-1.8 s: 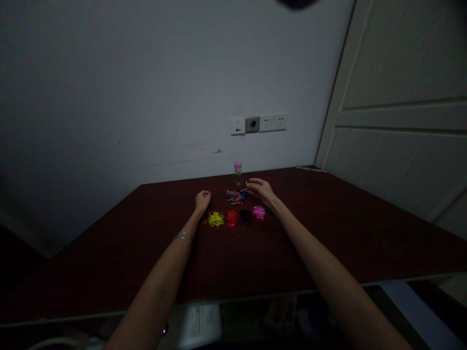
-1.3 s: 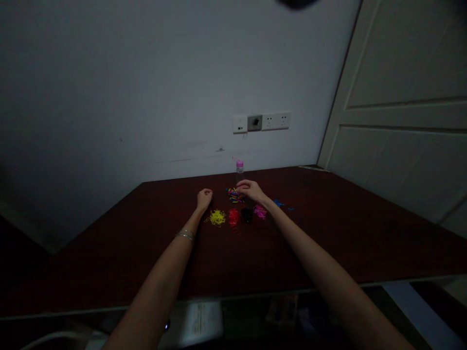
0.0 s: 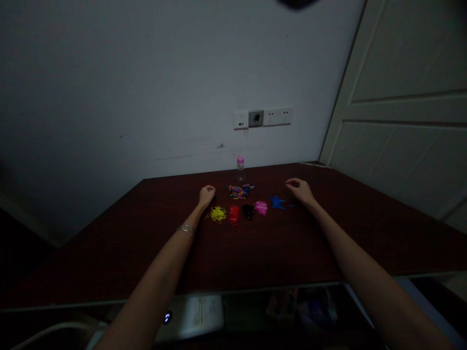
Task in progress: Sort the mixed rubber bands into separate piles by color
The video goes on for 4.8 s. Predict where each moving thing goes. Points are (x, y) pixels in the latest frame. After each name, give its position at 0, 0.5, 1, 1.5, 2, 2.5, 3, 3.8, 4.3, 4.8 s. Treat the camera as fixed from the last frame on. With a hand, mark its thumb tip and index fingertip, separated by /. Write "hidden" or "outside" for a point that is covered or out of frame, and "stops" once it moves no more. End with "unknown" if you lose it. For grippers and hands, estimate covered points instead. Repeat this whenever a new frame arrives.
yellow rubber band: hidden hidden hidden hidden (235, 189) (235, 170) (233, 178) (216, 207) hidden hidden
left hand: (213, 191)/(215, 190) (218, 195)/(220, 195) (234, 201)/(234, 200) (235, 199)/(235, 199) (237, 191)/(235, 192) (235, 169)/(233, 171) (231, 180)/(230, 182) (214, 204)/(217, 199) (221, 194)/(216, 197) (211, 188)/(212, 196)

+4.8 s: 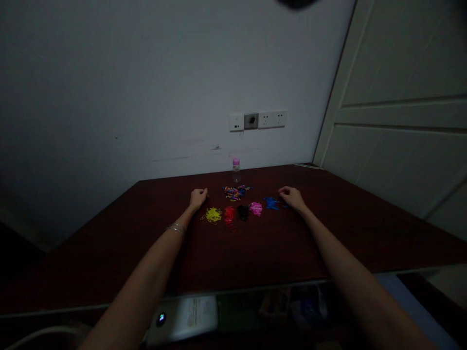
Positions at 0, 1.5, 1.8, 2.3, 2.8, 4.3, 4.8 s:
yellow rubber band: hidden hidden (242, 195) (241, 177) (249, 170) hidden hidden
left hand: (207, 189)/(208, 197) (203, 190)/(206, 196) (203, 190)/(206, 196) (203, 190)/(206, 197) (203, 191)/(207, 196) (217, 194)/(217, 196) (225, 198)/(227, 198)
right hand: (282, 194)/(278, 193) (243, 198)/(243, 199) (245, 195)/(245, 197) (244, 179)/(243, 180) (250, 172)/(248, 173) (274, 179)/(273, 178) (273, 180)/(271, 178)

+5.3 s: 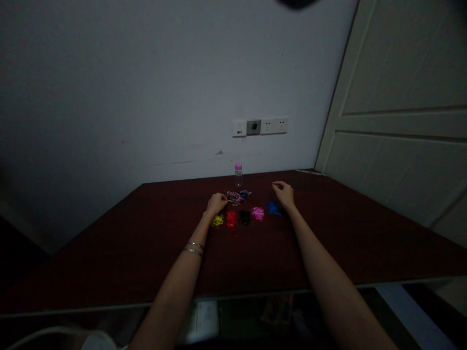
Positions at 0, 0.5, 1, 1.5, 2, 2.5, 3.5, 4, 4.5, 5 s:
yellow rubber band: (228, 201) (233, 182) (229, 179) (217, 213) hidden hidden hidden hidden hidden hidden
left hand: (226, 202)/(228, 201) (232, 185)/(232, 185) (228, 184)/(228, 185) (215, 215)/(216, 215) (217, 214)/(216, 214) (221, 214)/(218, 213) (235, 193)/(236, 193) (236, 195)/(238, 195) (243, 190)/(243, 191) (233, 193)/(233, 195)
right hand: (274, 185)/(273, 184) (273, 186)/(271, 184) (267, 186)/(265, 185) (242, 202)/(237, 202) (240, 207)/(235, 204) (238, 204)/(236, 205) (240, 196)/(241, 194) (239, 199)/(240, 197) (252, 190)/(251, 186) (254, 191)/(252, 188)

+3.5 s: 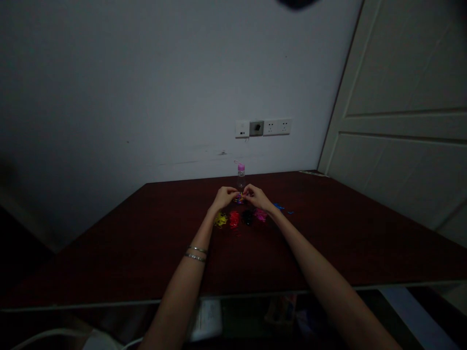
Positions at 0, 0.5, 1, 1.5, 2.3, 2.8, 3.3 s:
left hand: (239, 193)/(239, 193) (240, 195)/(241, 196) (246, 191)/(246, 192) (237, 194)/(237, 195) (219, 205)/(217, 208) (215, 199)/(216, 202) (214, 199)/(215, 203)
right hand: (243, 196)/(244, 195) (242, 199)/(243, 197) (255, 191)/(254, 187) (257, 192)/(255, 189) (257, 196)/(254, 195) (253, 203)/(247, 201) (252, 202)/(250, 203)

